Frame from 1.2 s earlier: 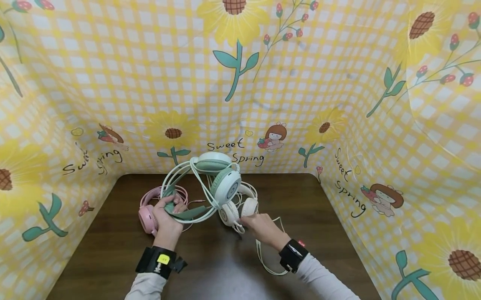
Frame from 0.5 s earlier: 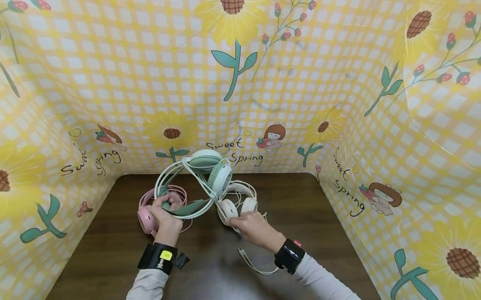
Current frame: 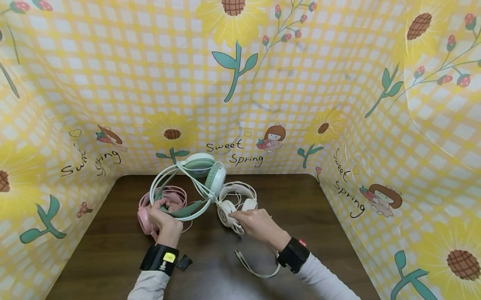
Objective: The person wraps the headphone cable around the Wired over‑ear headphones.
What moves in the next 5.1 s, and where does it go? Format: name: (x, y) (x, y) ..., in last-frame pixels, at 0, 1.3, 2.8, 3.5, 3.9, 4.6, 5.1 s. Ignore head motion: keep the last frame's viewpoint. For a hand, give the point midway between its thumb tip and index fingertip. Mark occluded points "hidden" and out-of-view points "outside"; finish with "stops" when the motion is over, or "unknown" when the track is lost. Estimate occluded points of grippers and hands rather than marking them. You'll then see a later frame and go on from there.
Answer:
mint green wired headphones: (190, 185) (188, 193) (213, 206) (226, 214) (227, 222) (227, 233) (225, 230)
left hand: (157, 199) (153, 202) (177, 205) (191, 206) (195, 209) (191, 212) (189, 209)
right hand: (227, 216) (246, 196) (235, 194) (234, 190) (239, 196) (244, 197) (249, 196)

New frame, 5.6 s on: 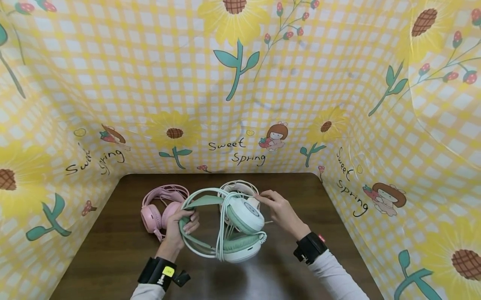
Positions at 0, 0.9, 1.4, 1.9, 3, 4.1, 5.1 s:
mint green wired headphones: (225, 225) (226, 225) (221, 208) (216, 199) (209, 184) (207, 195) (230, 213)
left hand: (187, 209) (188, 209) (182, 204) (179, 200) (174, 195) (172, 197) (200, 205)
right hand: (254, 199) (251, 201) (250, 204) (247, 204) (239, 221) (234, 223) (240, 206)

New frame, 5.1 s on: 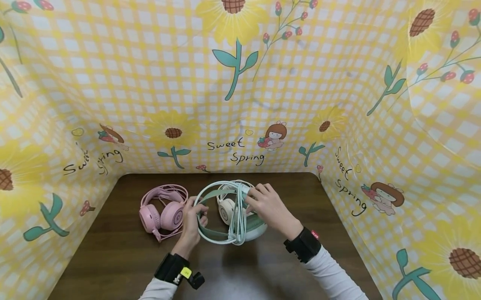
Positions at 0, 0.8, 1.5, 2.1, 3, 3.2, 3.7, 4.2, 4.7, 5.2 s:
mint green wired headphones: (229, 212) (231, 220) (250, 217) (298, 196) (298, 201) stops
left hand: (199, 204) (198, 210) (201, 214) (181, 238) (183, 241) (185, 241) (187, 240) (188, 234) (191, 227) (194, 227)
right hand: (239, 206) (233, 232) (252, 231) (286, 200) (280, 198) (259, 200) (222, 205) (225, 210) (228, 214) (235, 222)

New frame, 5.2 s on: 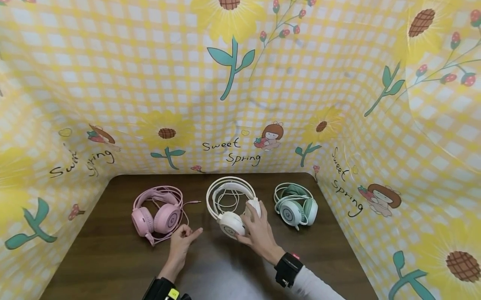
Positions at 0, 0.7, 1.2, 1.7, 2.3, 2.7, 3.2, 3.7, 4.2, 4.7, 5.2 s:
white wired headphones: (234, 208) (221, 224) (218, 237) (219, 235) (212, 229) (208, 229) (206, 237) (202, 237) (205, 236) (210, 236) (216, 240)
left hand: (189, 231) (184, 211) (186, 217) (195, 227) (182, 226) (175, 226) (174, 230) (170, 229) (175, 227) (179, 229) (185, 231)
right hand: (231, 225) (231, 246) (235, 255) (238, 249) (234, 234) (244, 225) (234, 233) (243, 223) (228, 236) (225, 233) (224, 227)

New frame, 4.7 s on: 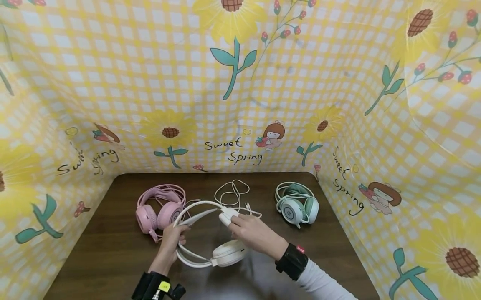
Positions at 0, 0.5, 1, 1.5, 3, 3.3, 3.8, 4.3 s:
white wired headphones: (212, 233) (218, 237) (222, 239) (219, 235) (218, 209) (212, 204) (210, 198) (201, 200)
left hand: (182, 226) (187, 228) (190, 228) (188, 225) (188, 207) (180, 204) (177, 197) (169, 201)
right hand: (226, 230) (226, 224) (227, 212) (234, 203) (228, 210) (219, 224) (209, 231) (214, 232)

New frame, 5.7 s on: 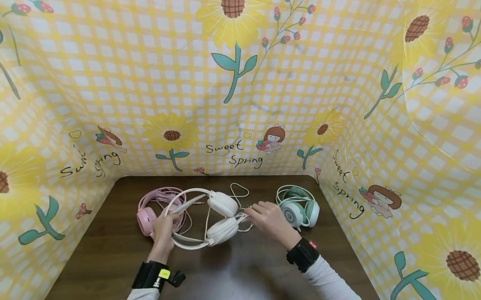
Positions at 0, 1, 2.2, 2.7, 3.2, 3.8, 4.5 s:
white wired headphones: (204, 218) (219, 233) (219, 223) (220, 212) (219, 201) (209, 198) (198, 200)
left hand: (173, 213) (187, 223) (187, 215) (188, 210) (189, 202) (176, 202) (167, 207)
right hand: (237, 214) (228, 205) (234, 203) unknown

